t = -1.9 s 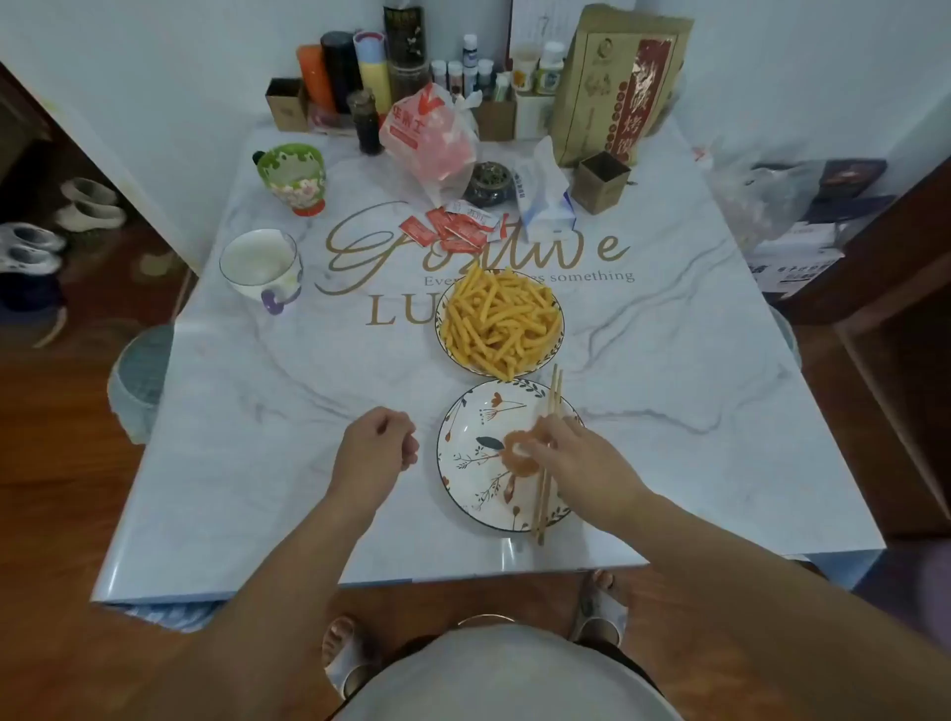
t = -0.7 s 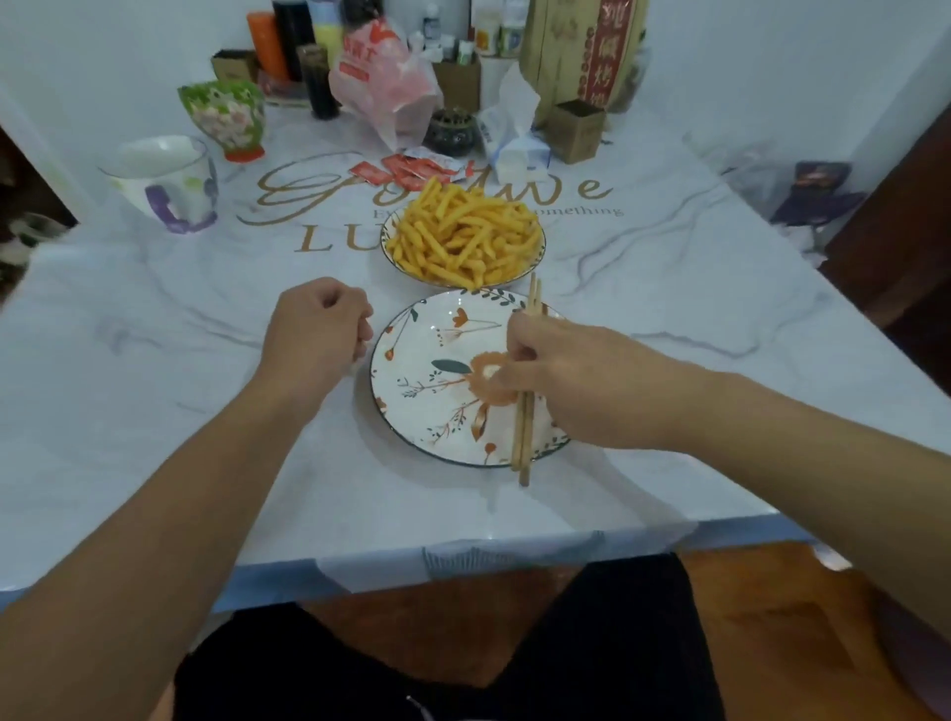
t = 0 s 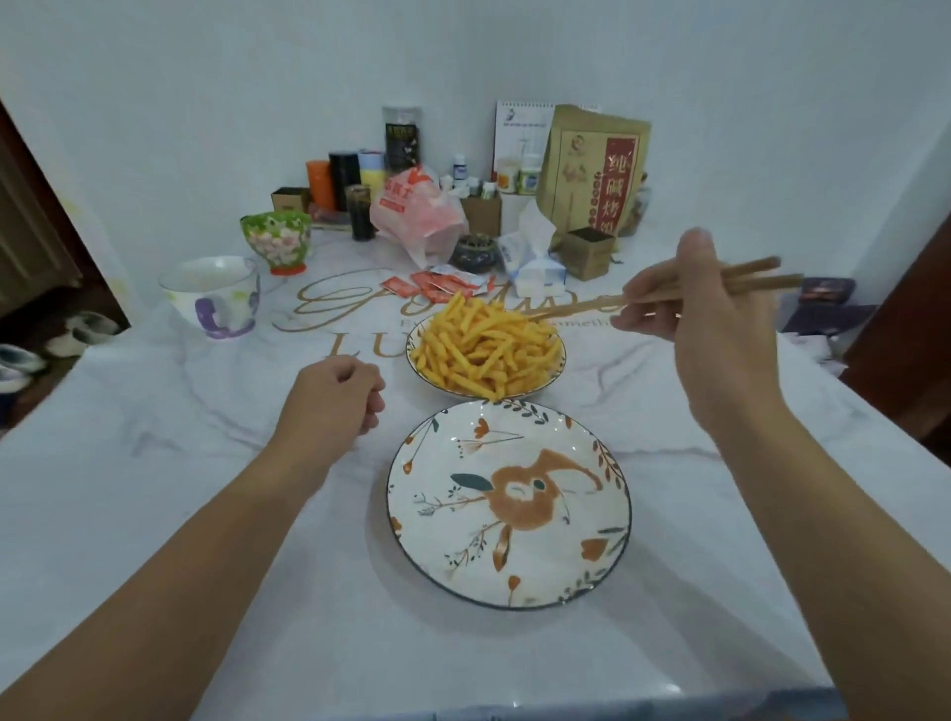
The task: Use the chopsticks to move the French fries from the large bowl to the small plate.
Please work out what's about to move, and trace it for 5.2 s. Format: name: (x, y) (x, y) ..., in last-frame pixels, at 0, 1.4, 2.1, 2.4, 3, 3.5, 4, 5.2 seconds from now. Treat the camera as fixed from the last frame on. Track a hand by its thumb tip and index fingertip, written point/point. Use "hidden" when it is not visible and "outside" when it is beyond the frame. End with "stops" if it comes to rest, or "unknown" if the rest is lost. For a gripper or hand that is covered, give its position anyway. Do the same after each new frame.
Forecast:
pair of wooden chopsticks: (661, 296) (605, 330) (615, 397) (623, 356) (643, 329) (630, 328) (624, 330) (557, 326)
white plate with rabbit pattern: (508, 502) (456, 491) (474, 492) (489, 496) (478, 525) (480, 512) stops
long curved French fry: hidden (464, 369) (460, 459) (449, 490) stops
French fry: hidden hidden hidden hidden hidden hidden (475, 370) (446, 469)
left hand: (368, 372)/(382, 390) (359, 431)/(376, 454) (380, 423)/(387, 456) (392, 430)/(425, 444) (387, 430)/(423, 448) (383, 428)/(421, 439) stops
right hand: (690, 234)/(632, 293) (628, 296)/(604, 325) (641, 345)/(628, 383) (639, 296)/(638, 337) (693, 274)/(646, 313) (668, 274)/(616, 317) (662, 285)/(633, 323) (581, 284)/(545, 320)

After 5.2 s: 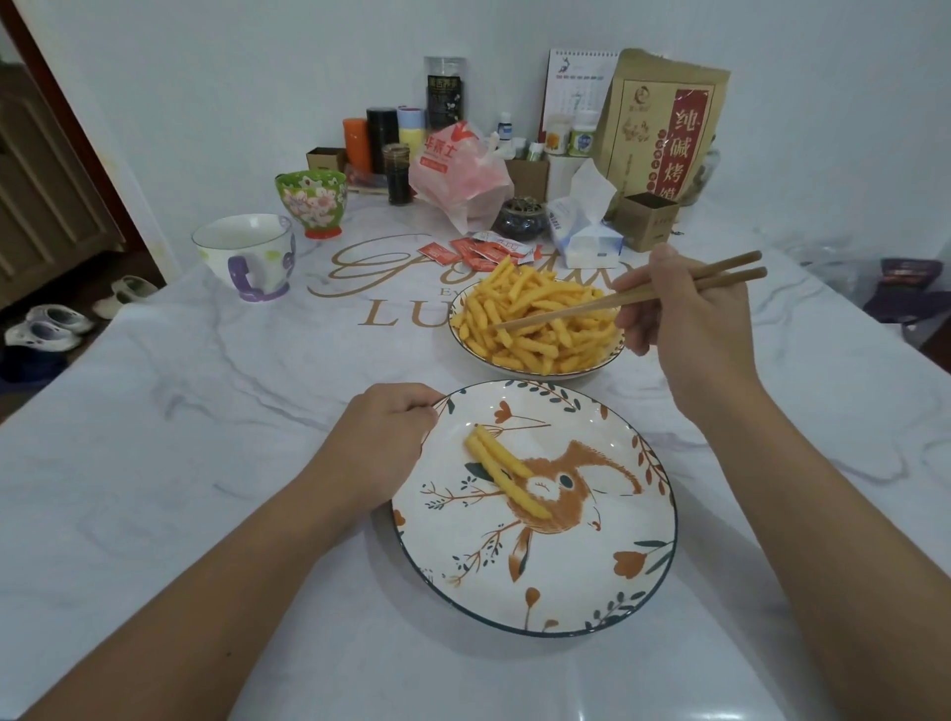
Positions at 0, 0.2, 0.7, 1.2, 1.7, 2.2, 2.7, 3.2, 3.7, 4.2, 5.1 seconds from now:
pair of wooden chopsticks: (632, 296) (673, 291) (657, 363) (741, 287) (716, 297) (703, 308) (782, 293) (753, 300) (669, 355) (685, 324) (672, 352)
French fry: hidden (512, 304) (508, 454) stops
French fry: hidden hidden hidden hidden hidden hidden hidden (594, 287) (528, 450) (411, 430) (411, 430)
left hand: (421, 410)/(465, 421) (420, 411)/(463, 417) (421, 414)/(462, 418) (421, 414)/(463, 420) (422, 405)/(464, 413) (422, 409)/(462, 413) (414, 406)/(464, 388) (413, 407)/(472, 388) (411, 407)/(467, 385) (424, 380)/(469, 386) (417, 387)/(400, 451)
right hand: (664, 246)/(617, 288) (718, 258)/(674, 282) (678, 294)/(662, 345) (770, 233)/(729, 268) (749, 235)/(696, 276) (720, 251)/(677, 292) (881, 231)/(779, 278) (840, 249)/(764, 293) (704, 272)/(677, 333) (706, 267)/(662, 307) (722, 266)/(686, 327)

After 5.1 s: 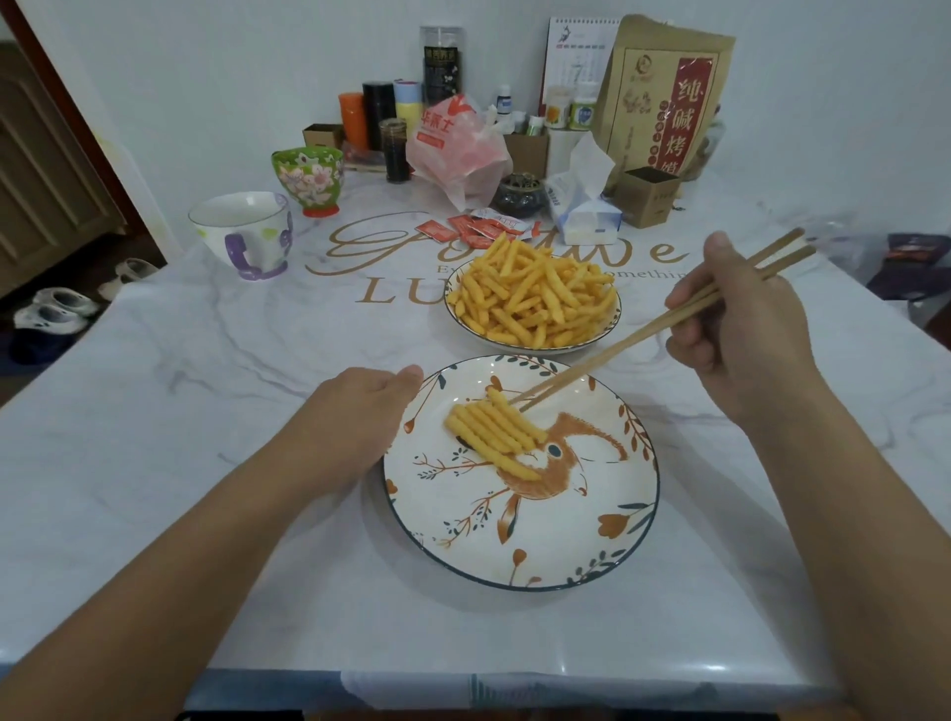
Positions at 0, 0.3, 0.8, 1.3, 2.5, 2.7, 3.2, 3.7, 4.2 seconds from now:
pair of wooden chopsticks: (661, 324) (614, 305) (502, 329) (586, 275) (590, 303) (594, 303) (642, 262) (571, 270) (601, 277)
white plate with rabbit pattern: (520, 471) (517, 466) (399, 437) (413, 439) (413, 446) (429, 450) (427, 448) (454, 455) (454, 455)
French fry: (517, 415) (486, 407) stops
French fry: hidden hidden hidden hidden (445, 374) (445, 381) (467, 384) stops
left hand: (411, 360)/(395, 424) (389, 420)/(399, 450) (321, 320)/(352, 353) (338, 296)/(378, 317) (321, 298)/(389, 338) (355, 361)/(391, 338) (334, 374)/(372, 369) (346, 405)/(395, 380) (345, 403)/(405, 375)
right hand: (712, 237)/(675, 299) (685, 273)/(646, 299) (570, 298)/(526, 321) (634, 226)/(583, 266) (615, 239)/(589, 291) (614, 232)/(591, 289) (682, 221)/(633, 254) (592, 213)/(558, 257) (659, 259)/(626, 269)

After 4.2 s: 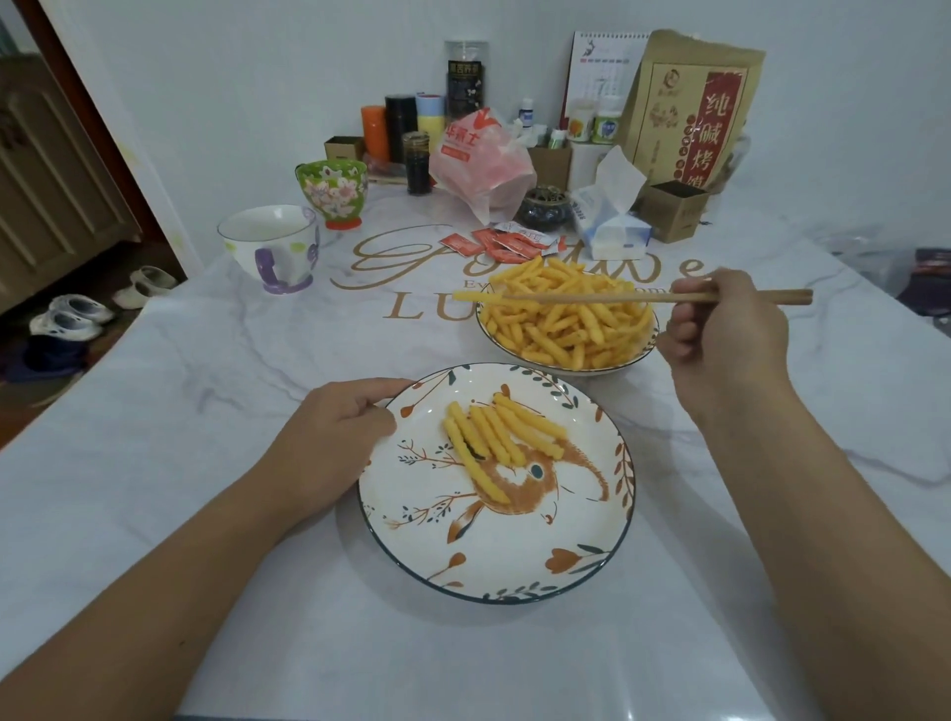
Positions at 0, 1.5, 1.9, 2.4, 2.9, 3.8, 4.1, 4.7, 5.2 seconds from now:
pair of wooden chopsticks: (646, 297) (670, 283) (678, 274) (583, 367) (673, 288) (706, 280) (694, 383) (766, 312) (763, 318)
white plate with rabbit pattern: (496, 482) (496, 482) (495, 482) (496, 481) (497, 481) (552, 487) stops
long crinkled French fry: (502, 299) (543, 536) stops
French fry: hidden hidden hidden (454, 466) (529, 489) stops
French fry: hidden hidden hidden hidden hidden (579, 345) (566, 483) (576, 475) (576, 475)
left hand: (382, 426)/(445, 398) (381, 419)/(441, 394) (384, 418)/(443, 391) (383, 419)/(450, 398) (385, 417)/(443, 392) (430, 426)/(504, 401) (441, 431)/(502, 404) (443, 429)/(500, 402) (440, 428)/(491, 401)
right hand: (707, 280)/(675, 290) (715, 215)/(662, 264) (710, 234)/(658, 261) (602, 298)/(592, 347) (701, 246)/(660, 272) (760, 210)/(695, 267) (738, 304)/(712, 361) (824, 271)/(781, 301) (818, 265)/(764, 302)

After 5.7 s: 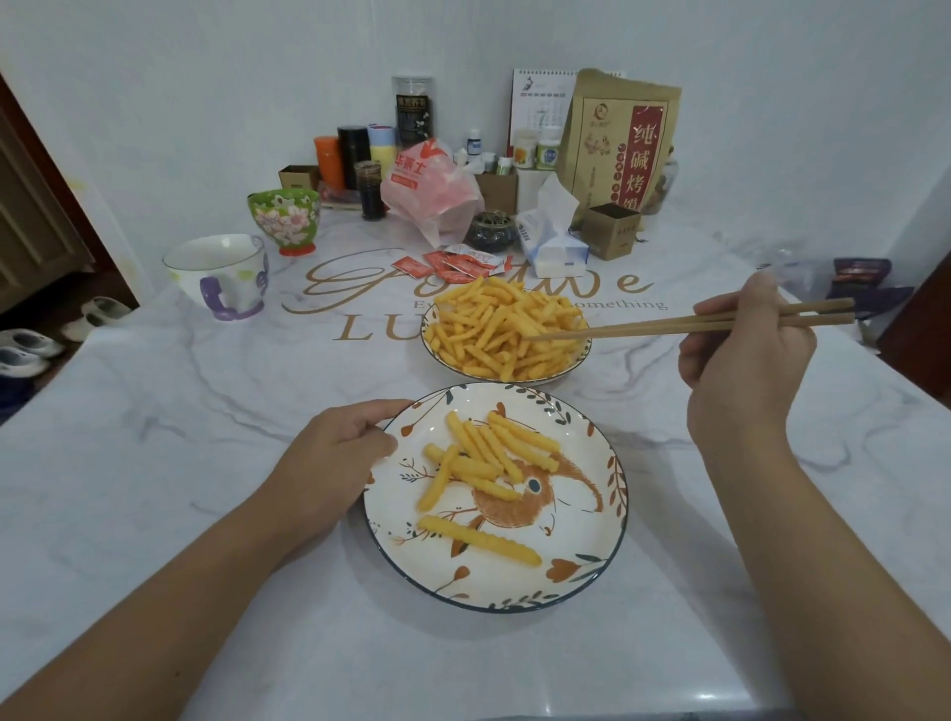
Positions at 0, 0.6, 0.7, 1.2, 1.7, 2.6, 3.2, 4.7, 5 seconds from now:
pair of wooden chopsticks: (689, 324) (596, 376) (615, 364) (680, 324) (672, 318) (642, 324) (652, 209) (632, 302) (660, 292)
French fry: (528, 326) (456, 443) (458, 446) (445, 444) stops
left hand: (381, 440)/(431, 413) (380, 442)/(433, 416) (379, 443)/(431, 416) (379, 442)/(429, 417) (379, 441)/(429, 418) (381, 441)/(428, 413) (386, 440)/(433, 412) (382, 439)/(432, 414) (401, 428)/(447, 409)
right hand: (763, 277)/(706, 317) (639, 299)/(620, 348) (655, 295)/(639, 340) (704, 283)/(679, 315) (706, 271)/(662, 308) (701, 256)/(662, 303) (693, 138)/(641, 198) (674, 249)/(638, 291) (714, 247)/(663, 284)

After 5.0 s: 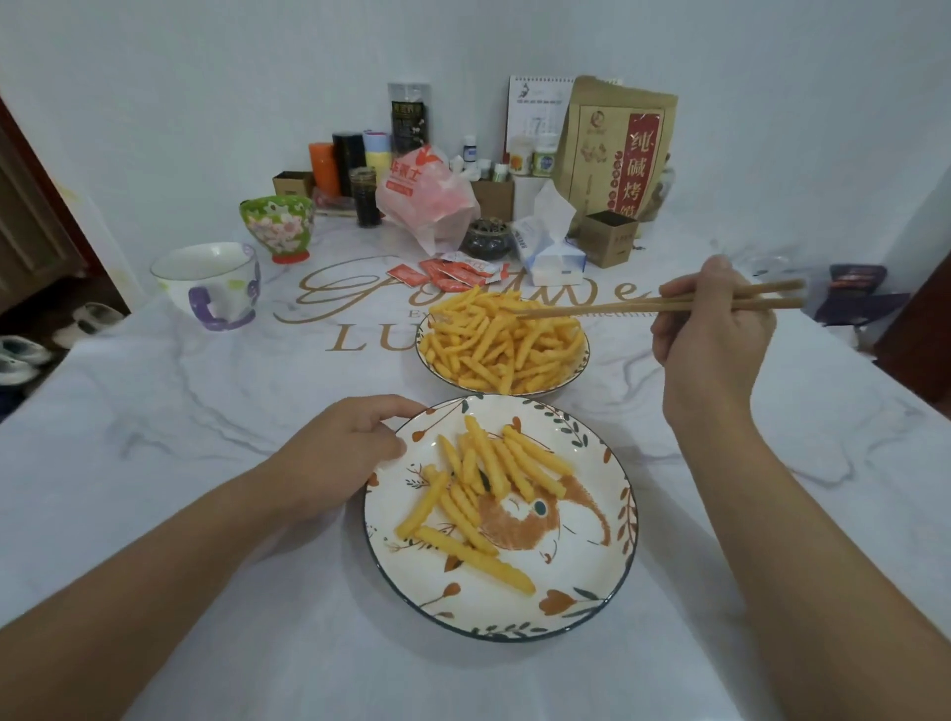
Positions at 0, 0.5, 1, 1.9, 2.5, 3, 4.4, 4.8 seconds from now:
pair of wooden chopsticks: (660, 305) (641, 305) (572, 366) (661, 309) (671, 311) (594, 359) (683, 313) (646, 345)
French fry: hidden hidden hidden hidden (527, 346) (484, 475) (481, 464) (481, 464)
left hand: (394, 444)/(442, 424) (393, 442)/(437, 419) (396, 442)/(438, 418) (393, 426)/(454, 422) stops
right hand: (716, 259)/(663, 297) (695, 272)/(648, 299) (604, 297)/(597, 338) (707, 259)/(662, 299) (730, 268)/(680, 302) (628, 291)/(619, 330) (731, 265)/(708, 298) (687, 270)/(677, 312)

